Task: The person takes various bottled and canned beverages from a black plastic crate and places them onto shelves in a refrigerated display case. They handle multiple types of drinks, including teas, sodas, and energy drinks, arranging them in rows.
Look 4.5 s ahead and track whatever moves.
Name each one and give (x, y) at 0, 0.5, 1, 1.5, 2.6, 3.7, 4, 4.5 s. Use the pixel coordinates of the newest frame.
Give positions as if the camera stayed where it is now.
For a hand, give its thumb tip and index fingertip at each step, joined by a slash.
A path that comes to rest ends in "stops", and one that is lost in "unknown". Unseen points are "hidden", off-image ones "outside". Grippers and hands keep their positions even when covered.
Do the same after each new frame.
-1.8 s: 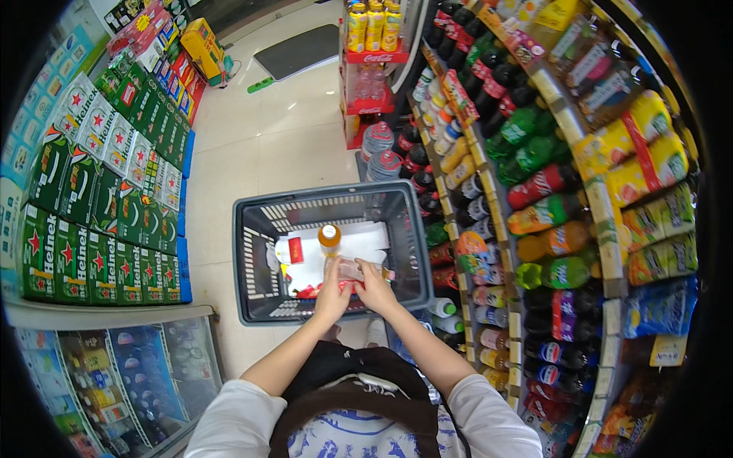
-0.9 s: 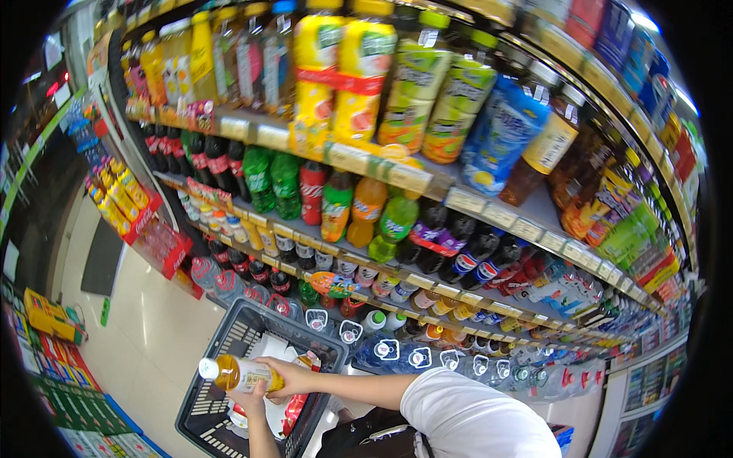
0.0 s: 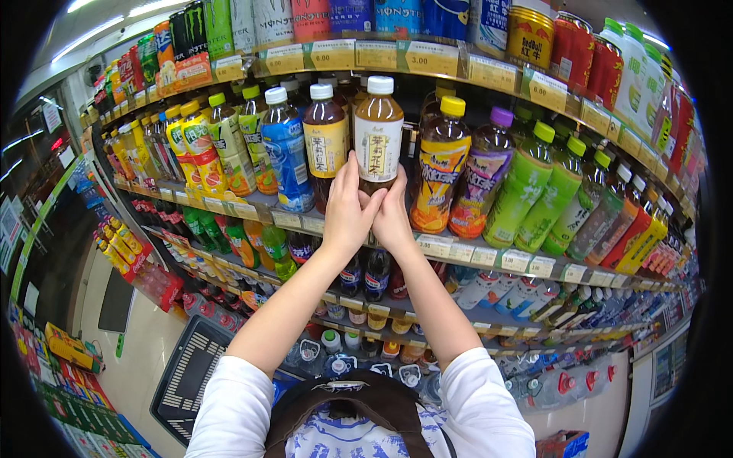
white-capped tea bottle with white label: (378, 137) (365, 146) (361, 147) (371, 143) hidden (360, 147) stops
pink-capped peach tea bottle: hidden hidden hidden hidden (259, 385) outside (260, 448) (271, 424)
dark plastic shopping basket: (200, 378) (200, 378) (200, 378) (200, 378) (228, 395) (213, 386) (272, 425) (283, 436)
left hand: (381, 194)/(349, 154) (361, 199)/(340, 168) (349, 201)/(340, 173) (358, 218)/(351, 190) (263, 406)/(253, 394) outside (300, 454)/(284, 450) (310, 440)/(296, 424)
right hand: (355, 194)/(395, 162) (360, 203)/(381, 162) (355, 204)/(379, 161) (364, 199)/(393, 156) (266, 420)/(272, 418) (257, 412)/(258, 413) (333, 445)/(331, 444) (341, 447)/(335, 445)

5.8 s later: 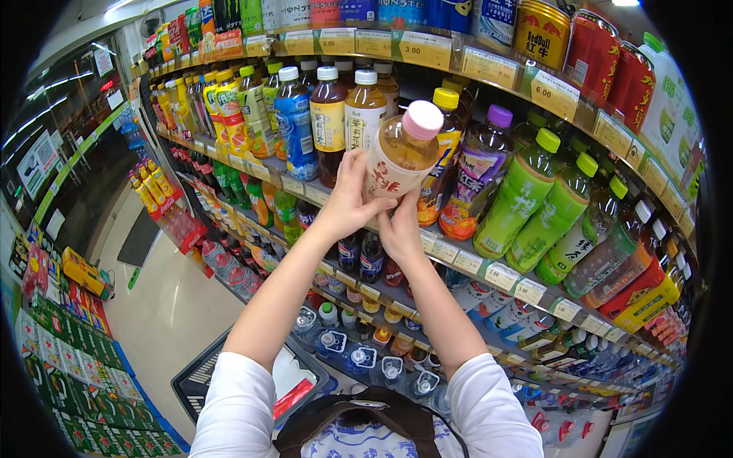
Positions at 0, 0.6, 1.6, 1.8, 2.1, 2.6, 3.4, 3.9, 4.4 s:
pink-capped peach tea bottle: (400, 158) (396, 144) (397, 133) (390, 143) stops
dark plastic shopping basket: (252, 387) (252, 387) (252, 387) (252, 387) (258, 370) (273, 354) (272, 384) (291, 401) (299, 409)
left hand: (391, 202)/(374, 148) (388, 187)/(375, 147) (386, 184)/(376, 162) (368, 227)/(350, 200) (320, 394)/(301, 362) (313, 391)/(304, 372) (323, 387)/(315, 380) (354, 407)/(344, 399) (371, 418)/(358, 404)
right hand: (375, 206)/(404, 167) (369, 184)/(421, 170) (379, 194)/(407, 167) (373, 238)/(385, 209) (373, 397)/(369, 387) (362, 393)/(361, 381) (467, 442)/(461, 439) (486, 446)/(482, 446) (456, 391)/(447, 389)

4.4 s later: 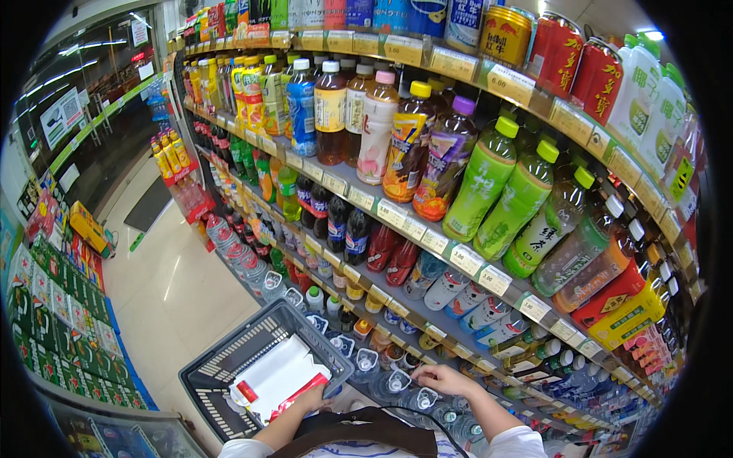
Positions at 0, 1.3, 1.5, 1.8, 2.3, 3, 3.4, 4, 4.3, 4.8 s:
yellow-capped iced tea bottle: (408, 143) (408, 143) (408, 143) (408, 143) (405, 142) (405, 149) (374, 185) (291, 371) (303, 387) (308, 378)
left hand: (334, 401)/(325, 386) (395, 243)/(409, 202) (394, 239)/(406, 201) (407, 171)/(397, 134) (416, 137)/(393, 98) (419, 170)/(395, 124) (392, 207)/(372, 165) (307, 381)/(288, 359) (314, 397)/(298, 377) (314, 392)/(305, 367)
right hand: (418, 382)/(410, 379) (427, 255)/(428, 237) (424, 252)/(426, 233) (407, 216)/(420, 184) (392, 205)/(414, 174) (388, 201)/(419, 175) (384, 209)/(412, 174) (306, 379)/(298, 357) (312, 393)/(303, 375) (314, 393)/(307, 370)

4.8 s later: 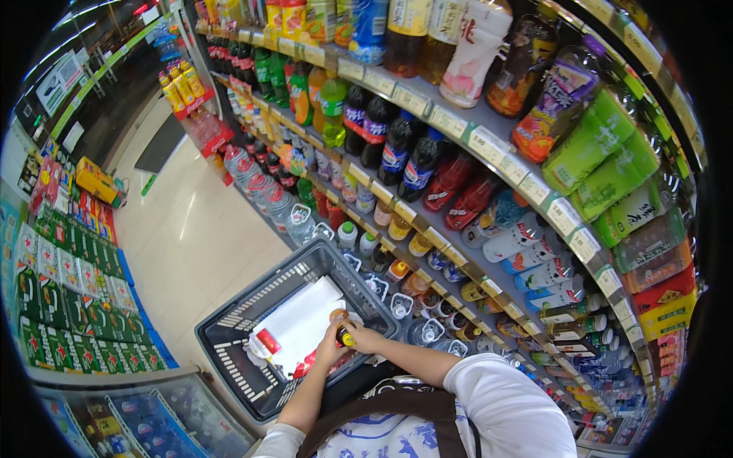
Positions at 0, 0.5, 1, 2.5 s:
yellow-capped iced tea bottle: (344, 331) (331, 319) (333, 318) hidden
purple-capped iced tea bottle: (558, 101) (558, 101) (558, 101) (310, 334)
left hand: (350, 346)/(340, 318) (341, 329)/(323, 304) (344, 322)/(311, 298) (329, 344)/(304, 320)
right hand: (349, 347)/(341, 320) (336, 330)/(331, 307) (349, 314)/(349, 288) (323, 353)/(308, 317)

